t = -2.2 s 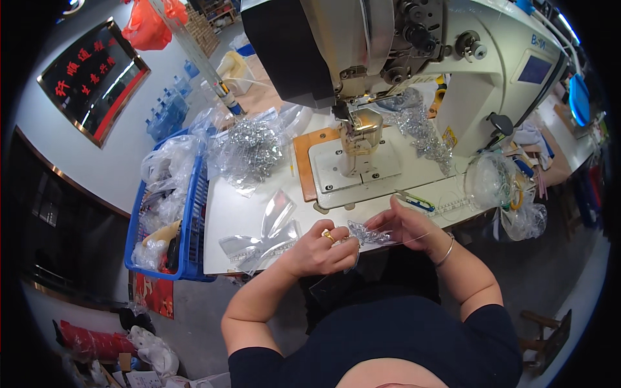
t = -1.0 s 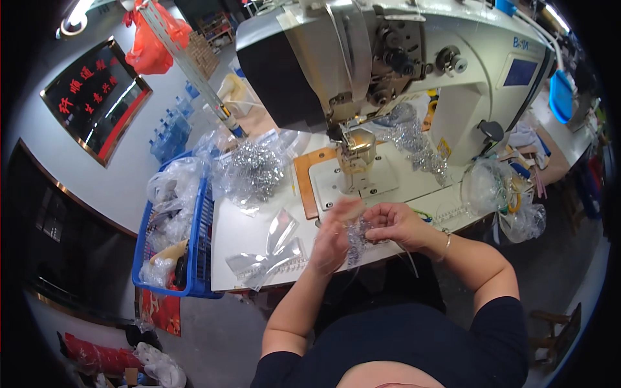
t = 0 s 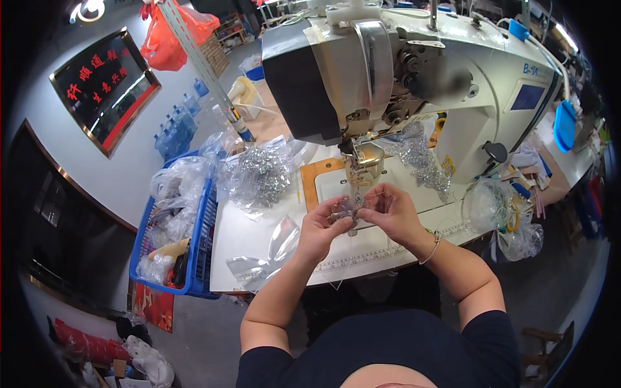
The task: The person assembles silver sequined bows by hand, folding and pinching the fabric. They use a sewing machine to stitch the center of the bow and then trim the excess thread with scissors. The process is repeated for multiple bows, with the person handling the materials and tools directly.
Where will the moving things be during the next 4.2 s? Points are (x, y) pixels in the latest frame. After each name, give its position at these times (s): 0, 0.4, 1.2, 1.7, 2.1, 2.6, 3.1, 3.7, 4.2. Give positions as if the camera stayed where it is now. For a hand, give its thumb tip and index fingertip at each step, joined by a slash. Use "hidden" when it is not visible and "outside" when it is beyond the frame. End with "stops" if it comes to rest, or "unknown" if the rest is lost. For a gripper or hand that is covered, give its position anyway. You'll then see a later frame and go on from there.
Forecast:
silver sequined bow with clear plastic backing: (349, 211) (353, 201) (355, 161) (357, 161) (357, 161) (356, 162) (355, 163) (352, 173) (342, 232)
left hand: (349, 222)/(346, 198) (354, 207)/(346, 193) (352, 161)/(350, 153) (350, 162)/(347, 150) (346, 161)/(346, 147) (346, 159)/(346, 149) (346, 162)/(345, 152) (345, 181)/(343, 166) (342, 244)/(330, 225)
right hand: (360, 214)/(366, 199) (367, 204)/(373, 193) (366, 156)/(371, 157) (368, 156)/(373, 157) (366, 153)/(376, 156) (366, 153)/(370, 150) (363, 153)/(367, 152) (367, 169)/(370, 164) (429, 228)/(427, 219)

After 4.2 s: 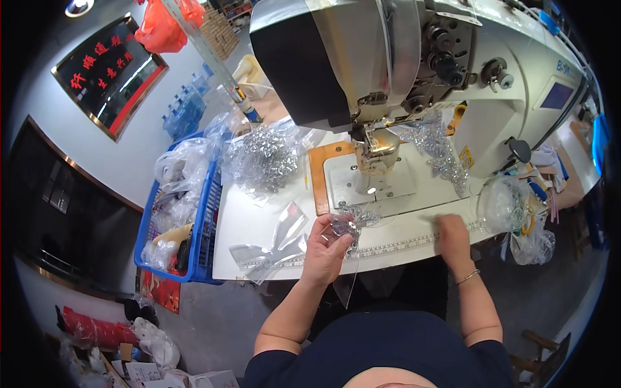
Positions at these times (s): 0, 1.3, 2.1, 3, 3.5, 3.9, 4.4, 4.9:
silver sequined bow with clear plastic backing: (349, 224) (361, 237) (369, 239) (371, 239) (369, 238) (370, 239) (372, 239) (355, 231)
green and blue thread snips: hidden (392, 243) (388, 237) (391, 238) (387, 241) (387, 242) (388, 237) (426, 234)
left hand: (349, 238)/(337, 216) (353, 258)/(364, 255) (357, 262)/(370, 255) (358, 263)/(373, 255) (359, 262)/(374, 253) (361, 262)/(376, 252) (358, 258)/(374, 249) (349, 242)/(348, 216)
right hand: (442, 223)/(441, 214) (393, 251)/(394, 241) (393, 245)/(394, 236) (389, 246)/(393, 237) (390, 251)/(391, 240) (389, 250)/(391, 240) (394, 242)/(394, 234) (412, 244)/(408, 227)

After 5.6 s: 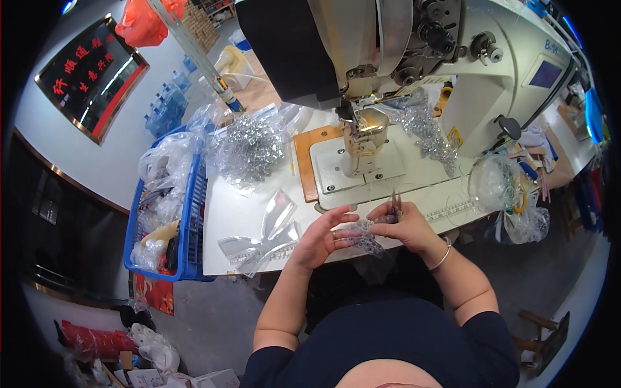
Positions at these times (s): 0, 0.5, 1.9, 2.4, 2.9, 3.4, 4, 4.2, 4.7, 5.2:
silver sequined bow with clear plastic backing: (365, 237) (373, 244) (363, 224) (365, 220) (363, 222) (361, 232) stops
green and blue thread snips: (397, 207) (372, 208) (424, 183) stops
left hand: (335, 223)/(349, 208) (364, 239)/(369, 227) (358, 234)/(346, 216) (317, 231)/(345, 214) (349, 231)/(343, 210) (345, 236)/(341, 218) (344, 238)/(342, 218) (345, 240)/(338, 219) (350, 242)/(338, 219) (356, 242)/(337, 217)
right hand: (372, 229)/(372, 220) (363, 232)/(360, 218) (379, 239)/(370, 221) (381, 220)/(380, 217) (379, 221)/(380, 218) (375, 235)/(378, 226) stops

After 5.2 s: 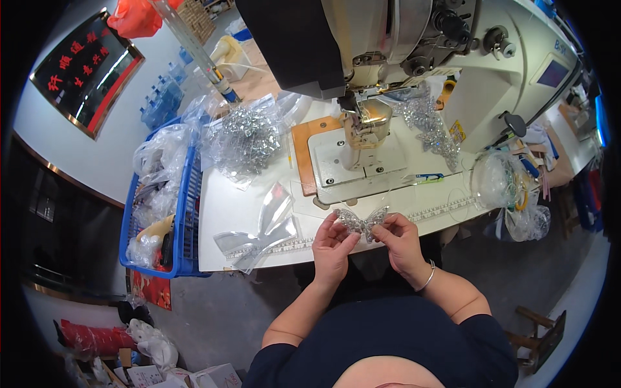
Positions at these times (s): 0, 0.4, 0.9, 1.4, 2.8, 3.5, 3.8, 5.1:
silver sequined bow with clear plastic backing: (363, 224) (369, 246) (375, 261) (375, 248) (352, 215) (362, 208) (361, 209) (357, 215)
left hand: (356, 238)/(337, 212) (358, 253)/(349, 243) (354, 275)/(352, 271) (360, 257)/(358, 257) (348, 225)/(344, 221) (328, 243)/(329, 212) (333, 237)/(346, 190) (347, 220)/(350, 188)
right hand: (375, 230)/(381, 224) (381, 242)/(383, 242) (397, 258)/(391, 260) (393, 243)/(388, 240) (365, 228)/(361, 216) (373, 206)/(370, 207) (373, 207)/(370, 209) (370, 213)/(369, 212)

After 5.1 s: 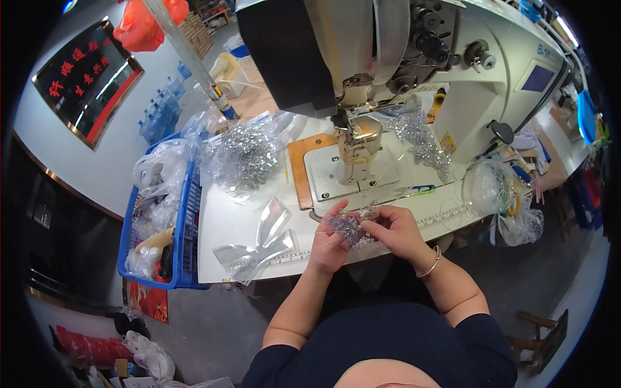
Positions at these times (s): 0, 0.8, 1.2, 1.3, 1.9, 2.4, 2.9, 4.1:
silver sequined bow with clear plastic backing: (352, 227) (356, 230) (358, 236) (357, 235) (358, 241) (358, 241) (361, 240) (359, 245)
left hand: (343, 231)/(346, 201) (351, 239)/(346, 227) (351, 244)/(346, 234) (351, 245)/(345, 232) (359, 252)/(348, 236) (353, 254)/(347, 241) (360, 250)/(359, 230) (357, 250)/(353, 239)
right hand: (364, 225)/(364, 224) (362, 227)/(367, 223) (364, 226)/(369, 224) (366, 225)/(370, 223) (369, 232)/(371, 230) (367, 235)/(372, 232) (371, 235)/(376, 230) (366, 249)/(370, 233)

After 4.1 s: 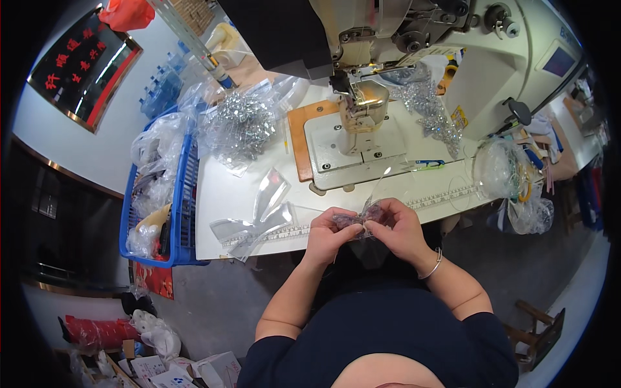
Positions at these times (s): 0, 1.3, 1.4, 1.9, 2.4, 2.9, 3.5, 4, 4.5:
silver sequined bow with clear plastic backing: (361, 221) (361, 220) (360, 217) (345, 199) (371, 207) (365, 206) (354, 211) (355, 211) (362, 217)
left hand: (358, 227)/(354, 215) (355, 227)/(351, 208) (352, 223)/(342, 200) (271, 212)/(338, 188) (291, 175)/(356, 181) (339, 220)/(354, 198) (338, 217)/(332, 195) (338, 220)/(336, 196) (348, 226)/(350, 202)
right hand: (367, 226)/(372, 209) (370, 223)/(371, 211) (374, 223)/(375, 215) (388, 221)/(368, 216) (381, 202)/(378, 190) (373, 217)/(379, 201) (399, 198)/(377, 194) (399, 197)/(396, 180) (366, 219)/(368, 203)

